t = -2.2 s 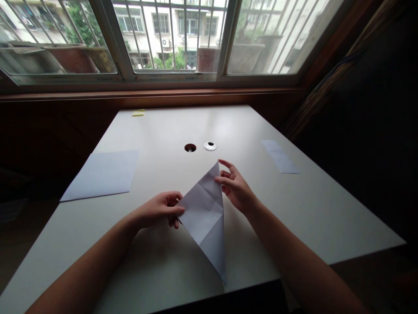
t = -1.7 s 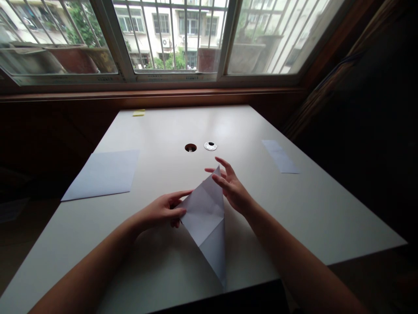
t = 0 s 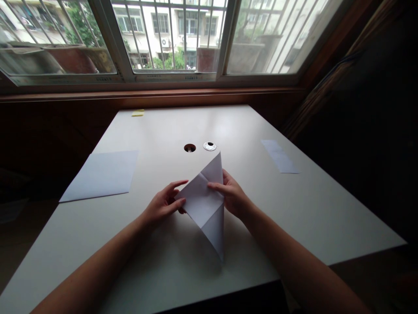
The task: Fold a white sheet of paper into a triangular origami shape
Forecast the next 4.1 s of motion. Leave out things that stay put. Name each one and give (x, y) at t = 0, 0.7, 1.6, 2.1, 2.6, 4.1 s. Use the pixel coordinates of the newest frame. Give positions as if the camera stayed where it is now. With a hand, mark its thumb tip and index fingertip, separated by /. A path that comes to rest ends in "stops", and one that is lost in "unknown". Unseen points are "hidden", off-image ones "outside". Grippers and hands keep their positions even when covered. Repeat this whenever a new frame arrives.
white paper folded into a triangle: (206, 203) (197, 181) (195, 176) (193, 175) stops
left hand: (186, 200)/(187, 182) (179, 187)/(180, 193) (176, 184)/(177, 185) (177, 185)/(177, 185) (180, 187)/(181, 188) (180, 189)/(181, 185)
right hand: (211, 184)/(210, 171) (204, 193)/(206, 170) (203, 193)/(208, 167) (201, 196)/(205, 171) (202, 199)/(204, 170) (207, 194)/(202, 179)

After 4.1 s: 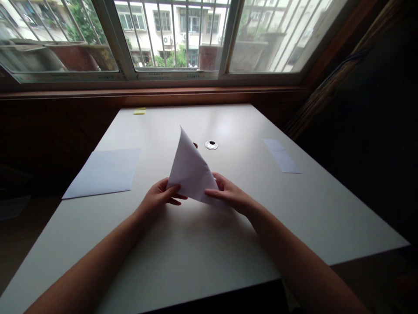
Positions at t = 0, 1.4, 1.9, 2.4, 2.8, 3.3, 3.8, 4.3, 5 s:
white paper folded into a triangle: (192, 174) (207, 204) (208, 205) (199, 180) (192, 181) (198, 211) (194, 207) (190, 208) (189, 207)
left hand: (180, 186)/(181, 183) (190, 205)/(191, 180) (190, 207)/(193, 180) (174, 180)/(176, 173) (165, 193)/(170, 192) (176, 205)/(183, 208) (165, 211)/(176, 195) (166, 208)/(174, 196) (155, 207)/(161, 204)
right hand: (207, 191)/(203, 177) (208, 189)/(207, 172) (210, 181)/(210, 169) (218, 166)/(220, 154) (223, 195)/(212, 186) (206, 218)/(194, 199) (201, 219)/(190, 201) (196, 222)/(184, 204) (195, 222)/(184, 204)

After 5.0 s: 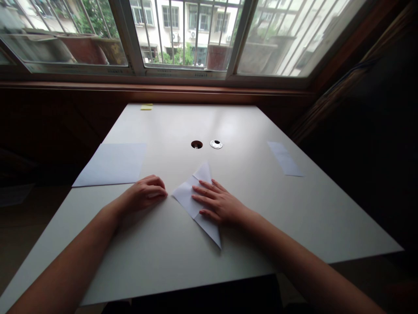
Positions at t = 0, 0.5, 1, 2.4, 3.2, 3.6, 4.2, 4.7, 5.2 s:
left hand: (165, 198)/(171, 196) (167, 204)/(176, 201) (166, 204)/(175, 202) (171, 211)/(185, 206) (173, 211)/(185, 208) (173, 211)/(185, 209) (172, 212)/(184, 209) stops
right hand: (202, 213)/(192, 197) (201, 213)/(192, 198) (200, 214)/(190, 198) (200, 217)/(189, 202) (215, 241)/(200, 221) (216, 254)/(200, 227) (227, 267)/(208, 243) (217, 204)/(200, 200) (207, 195)/(197, 195)

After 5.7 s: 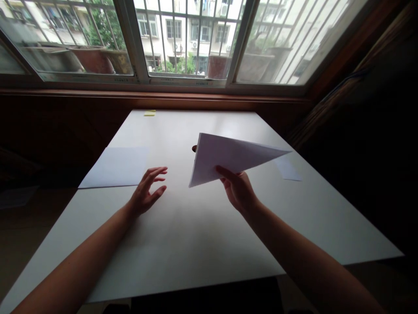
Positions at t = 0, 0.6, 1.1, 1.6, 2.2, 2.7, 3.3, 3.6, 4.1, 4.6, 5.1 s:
white paper folded into a triangle: (221, 157) (204, 169) (204, 170) (203, 170) (197, 185) (200, 178) (207, 178) stops
left hand: (165, 187)/(167, 169) (194, 188)/(195, 183) (195, 185)/(197, 184) (195, 187)/(197, 186) (180, 175)/(178, 170) (184, 179)/(182, 170) (189, 187)/(188, 170) stops
right hand: (219, 169)/(220, 160) (206, 176)/(205, 173) (206, 175)/(204, 174) (204, 176)/(203, 177) (197, 189)/(194, 184) (202, 181)/(199, 178) (208, 179)/(205, 176) (209, 180)/(205, 176) (207, 183)/(204, 176) (206, 185)/(203, 171) (205, 186)/(205, 170)

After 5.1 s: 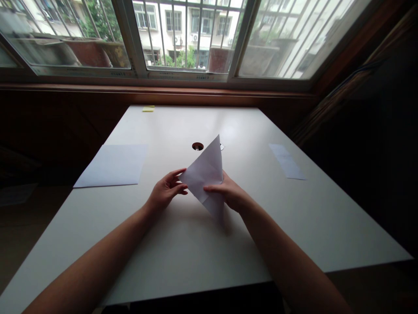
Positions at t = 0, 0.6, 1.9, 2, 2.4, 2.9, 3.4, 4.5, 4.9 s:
white paper folded into a triangle: (207, 176) (202, 171) (200, 181) (200, 181) (195, 184) (192, 182) (192, 180) (198, 189) (198, 187)
left hand: (188, 185)/(186, 170) (184, 180)/(180, 166) (185, 183)/(183, 166) (185, 183)/(184, 167) (182, 177)/(186, 173) (180, 176)/(183, 176) (181, 176)/(179, 169) (185, 182)/(183, 167) (184, 182)/(180, 165)
right hand: (206, 188)/(206, 169) (204, 182)/(202, 178) (201, 187)/(200, 174) (202, 185)/(200, 173) (199, 187)/(196, 177) (202, 186)/(200, 176) (203, 185)/(203, 173) (202, 183)/(199, 166) (204, 181)/(202, 164)

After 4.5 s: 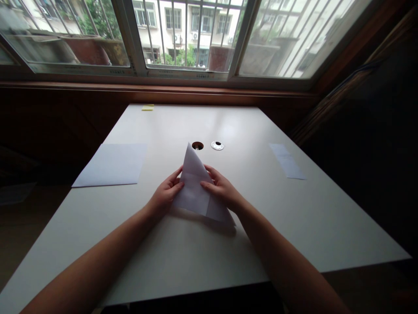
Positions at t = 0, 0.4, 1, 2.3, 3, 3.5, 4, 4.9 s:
white paper folded into a triangle: (198, 189) (198, 188) (198, 179) (191, 202) (187, 201) (187, 199) stops
left hand: (186, 182)/(183, 166) (184, 182)/(180, 165) (182, 177)/(180, 171) (165, 197)/(176, 193) stops
right hand: (203, 183)/(200, 165) (204, 181)/(202, 164) (204, 178)/(212, 158) (192, 199)/(188, 187) (188, 201)/(181, 188) (191, 202)/(183, 189) (199, 198)/(195, 181) (188, 189)/(184, 180)

